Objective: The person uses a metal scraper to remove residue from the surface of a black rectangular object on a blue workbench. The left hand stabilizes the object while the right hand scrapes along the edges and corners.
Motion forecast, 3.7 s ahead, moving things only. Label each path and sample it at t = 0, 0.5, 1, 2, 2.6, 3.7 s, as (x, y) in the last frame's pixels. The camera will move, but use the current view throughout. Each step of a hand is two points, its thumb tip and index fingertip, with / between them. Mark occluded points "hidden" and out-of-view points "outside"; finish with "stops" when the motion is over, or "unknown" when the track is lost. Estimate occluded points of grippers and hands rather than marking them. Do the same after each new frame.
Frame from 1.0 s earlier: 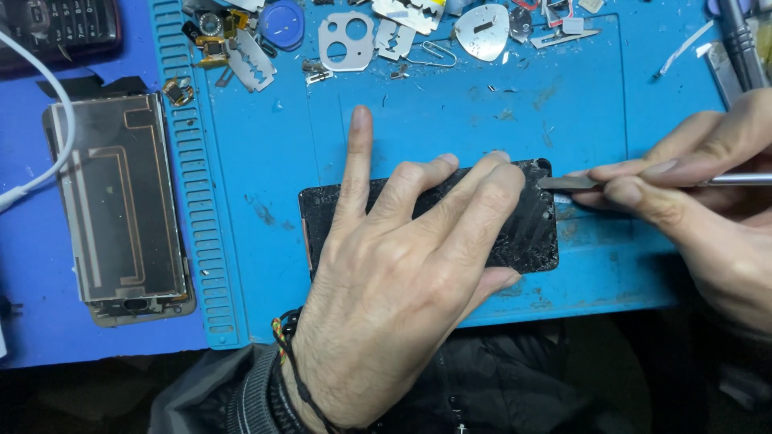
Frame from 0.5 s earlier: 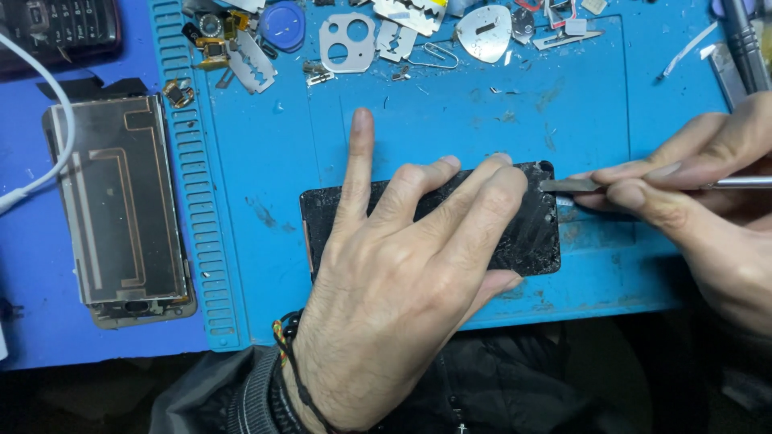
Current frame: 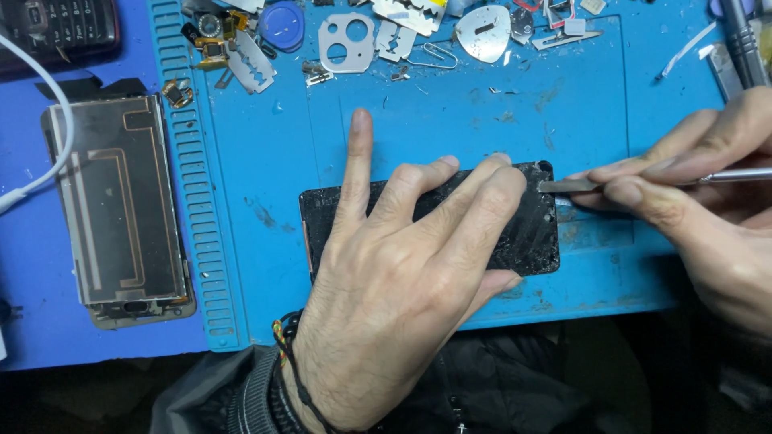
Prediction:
metal scraper with flat blade: (675, 180) (676, 180) (687, 123) (687, 135) (700, 131) (693, 131)
left hand: (508, 288)/(514, 171) (509, 290)/(513, 173) (514, 288)/(522, 175) (512, 290)/(515, 196) (517, 291)/(502, 237) (517, 286)/(505, 227)
right hand: (626, 179)/(651, 169) (626, 179)/(642, 179) (647, 127)/(713, 33) (628, 145)/(632, 150) (647, 137)/(653, 139) (638, 135)/(638, 147)

